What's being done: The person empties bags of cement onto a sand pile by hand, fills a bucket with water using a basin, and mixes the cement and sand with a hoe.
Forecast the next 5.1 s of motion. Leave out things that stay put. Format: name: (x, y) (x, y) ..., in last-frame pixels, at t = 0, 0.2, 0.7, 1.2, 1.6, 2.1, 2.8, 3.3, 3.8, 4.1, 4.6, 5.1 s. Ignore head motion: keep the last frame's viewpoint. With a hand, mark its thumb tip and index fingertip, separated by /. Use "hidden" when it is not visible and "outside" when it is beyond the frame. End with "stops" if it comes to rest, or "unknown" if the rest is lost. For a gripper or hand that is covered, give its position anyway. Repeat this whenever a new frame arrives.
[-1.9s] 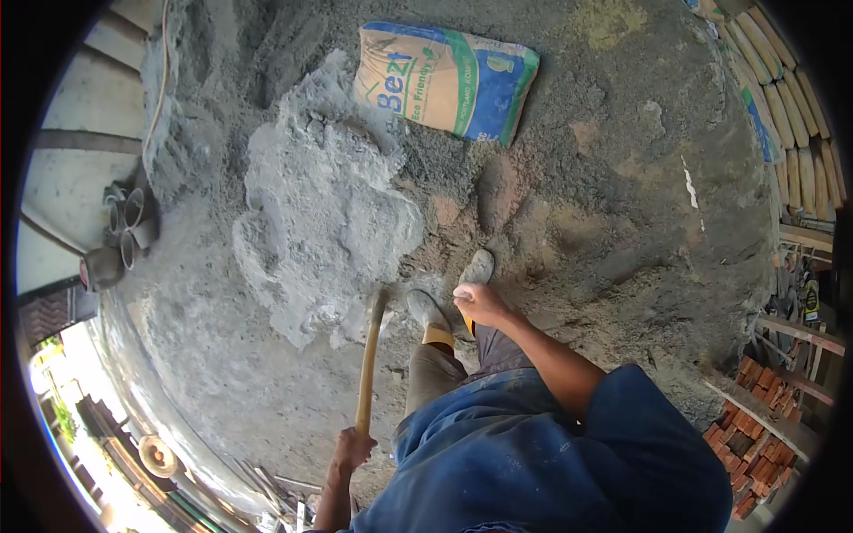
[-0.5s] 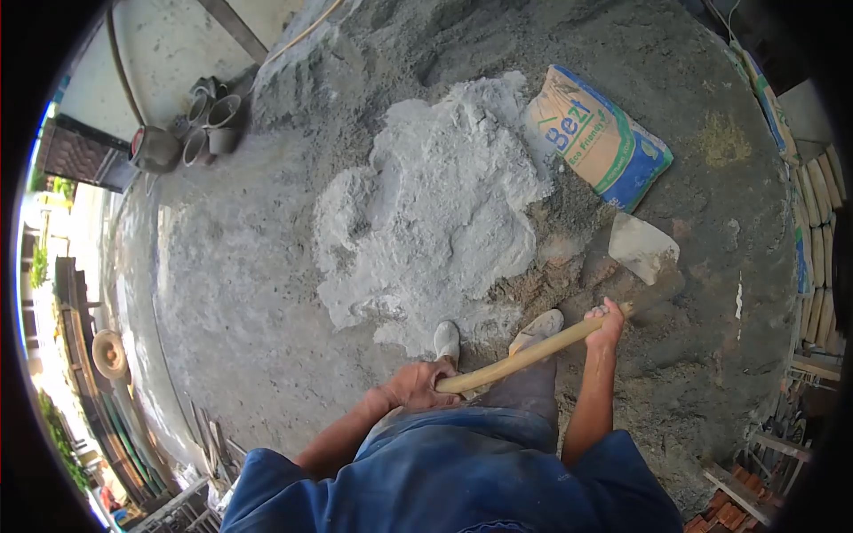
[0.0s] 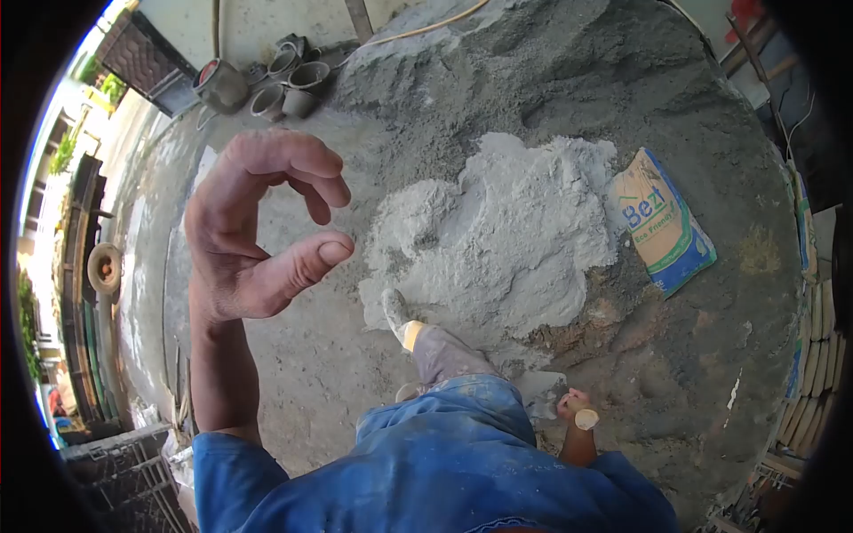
wooden-handled hoe: (570, 406) (529, 396) (464, 293) (377, 266) (336, 267) (349, 196) (323, 186) (538, 102) (586, 110) (583, 113) (588, 127) (594, 127)
right hand: (571, 387)/(574, 393) (524, 369)/(525, 375) (461, 264)/(464, 272) (379, 242)/(383, 248) (336, 252)/(335, 254) (355, 184)/(353, 190) (328, 180)/(324, 183) (571, 109)/(575, 116) (618, 124)/(614, 125) (614, 117)/(615, 121) (612, 135)/(614, 141) (624, 131)/(625, 136)

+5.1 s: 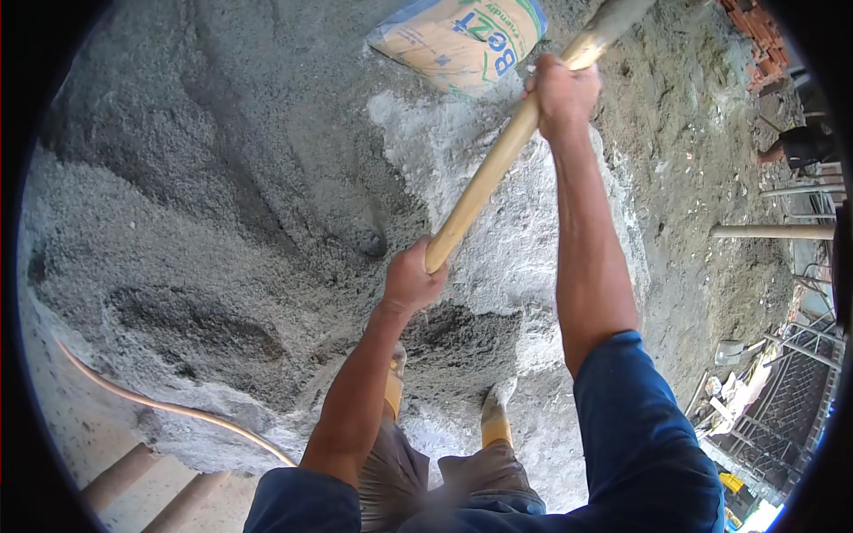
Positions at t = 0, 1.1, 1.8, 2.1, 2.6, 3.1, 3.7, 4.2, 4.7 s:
wooden-handled hoe: (517, 131) (481, 141) (425, 230) (478, 173) (474, 239) (539, 274) (607, 434) (578, 467) (585, 465)
left hand: (445, 264)/(437, 254) (404, 280)/(399, 271) (427, 363)/(419, 359) (424, 309)/(417, 301) (445, 372)/(436, 364) (459, 413)/(452, 404) (659, 487)/(664, 454) (626, 437)/(623, 417) (567, 419)/(559, 415)
right hand: (531, 66)/(541, 66) (488, 73)/(497, 72) (416, 197)/(428, 183) (480, 130)/(487, 130) (472, 208)/(482, 202) (559, 245)/(569, 241) (605, 414)/(608, 418) (582, 492)/(581, 495) (592, 511)/(591, 510)

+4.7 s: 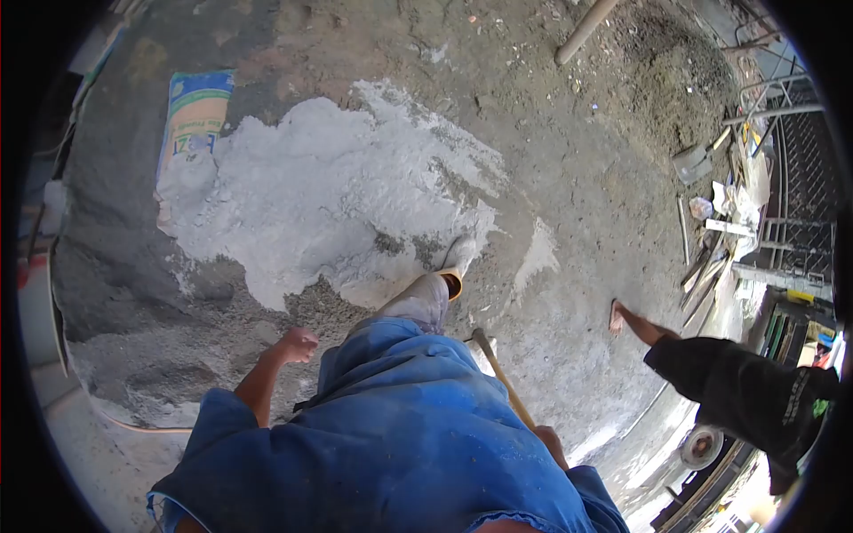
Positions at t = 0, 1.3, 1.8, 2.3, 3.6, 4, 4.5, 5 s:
Bezt paper cement bag: (195, 129) (195, 129) (195, 129) (195, 129) (203, 127) (202, 122) (213, 118) (207, 120)
left hand: (314, 345)/(315, 343) (409, 106)/(409, 108) (316, 17)/(318, 21) (261, 26)/(267, 27) (227, 102)/(233, 101) (235, 89)/(240, 88) (251, 77)/(254, 70) (249, 80)/(244, 83)
right hand: (523, 431)/(531, 429) (539, 8)/(539, 11) outside outside (173, 110)/(172, 105) (176, 98)/(177, 93) (180, 94)/(188, 88) (180, 85)/(186, 82)

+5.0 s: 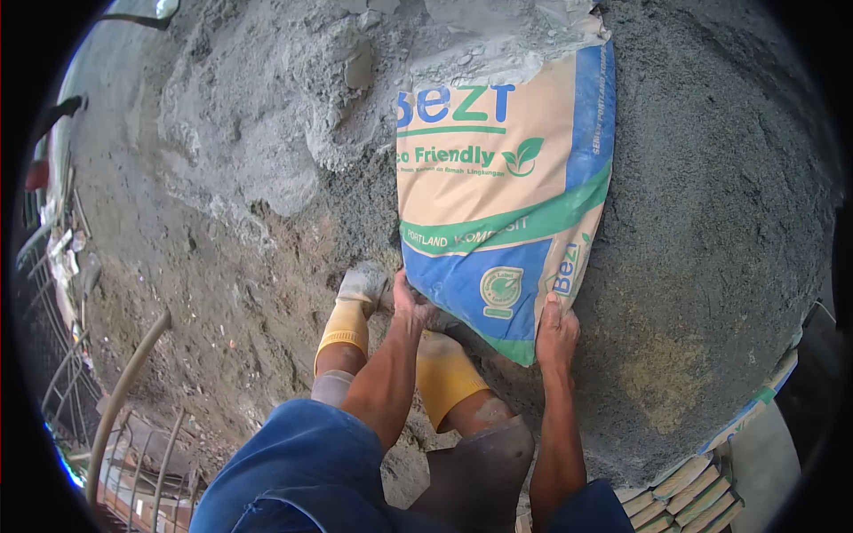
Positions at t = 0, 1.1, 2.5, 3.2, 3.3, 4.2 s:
Bezt paper cement bag: (504, 193) (540, 150) (523, 173) (522, 230) (519, 254) (600, 225)
left hand: (405, 264)/(428, 262) (379, 230)/(419, 243) (397, 128)/(437, 135) (348, 156)/(403, 155) (334, 141)/(400, 149) (522, 108)/(474, 146)
right hand: (553, 297)/(550, 301) (660, 198)/(632, 230) (607, 127)/(583, 163) (627, 204)/(605, 208) (621, 221)/(597, 226) (686, 259)/(645, 261)

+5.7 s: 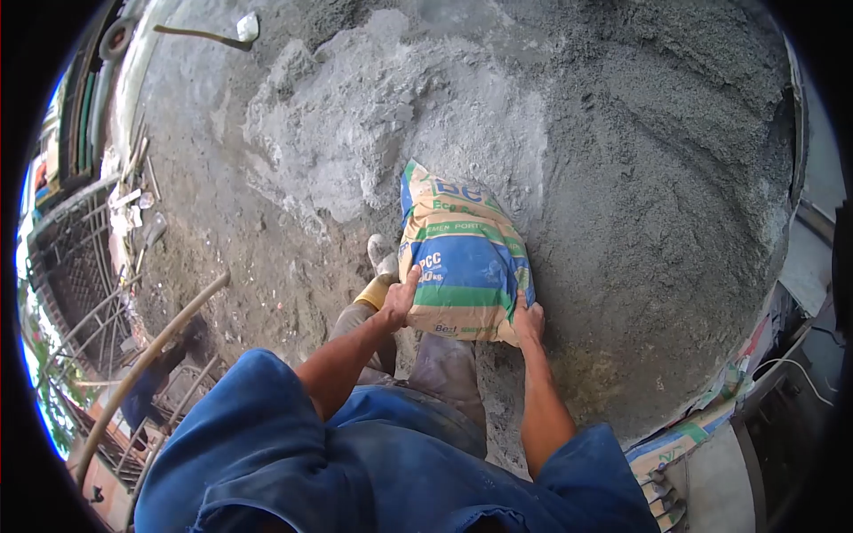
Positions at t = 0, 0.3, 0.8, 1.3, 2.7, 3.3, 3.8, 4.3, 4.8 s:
Bezt paper cement bag: (464, 256) (442, 266) (428, 277) (430, 260) (372, 274) (407, 298) (430, 320) (348, 325) (290, 308)
left hand: (411, 266)/(417, 295) (381, 280)/(377, 298) (332, 297)/(336, 299) (353, 270)/(349, 290) (264, 333)/(272, 295) (287, 312)/(296, 301) (275, 332)/(294, 299) (253, 243)/(282, 252) (243, 232)/(258, 251)
right hand: (521, 292)/(527, 309) (508, 308)/(514, 314) (527, 311)/(529, 308) (504, 302)/(515, 308) (460, 322)/(471, 329) (503, 342)/(515, 358) (517, 364)/(522, 382) (424, 392)/(474, 361) (317, 331)/(328, 318)

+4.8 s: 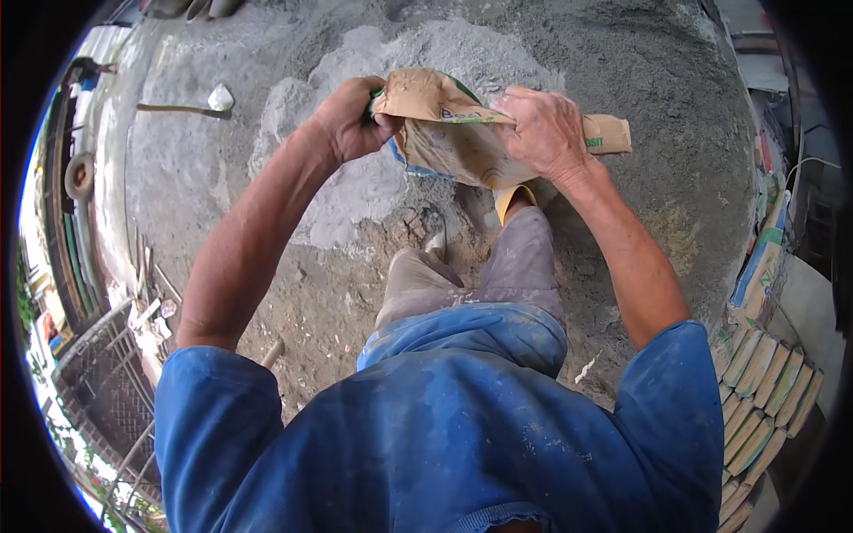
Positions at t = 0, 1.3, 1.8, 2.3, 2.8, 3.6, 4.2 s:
Bezt paper cement bag: (453, 131) (477, 118) (488, 117) (526, 144) (567, 163) (614, 170) (661, 216)
left hand: (387, 82)/(410, 88) outside/(435, 4) (437, 104)/(413, 73) (446, 137)/(444, 119) (437, 154)/(435, 150) (449, 115)/(453, 111) (565, 90)/(567, 87)
right hand: (494, 124)/(500, 108) (539, 85)/(561, 86) (571, 84)/(595, 115) (604, 124)/(611, 154) (662, 160)/(662, 177) (719, 209)/(710, 226) (702, 269)/(688, 274)

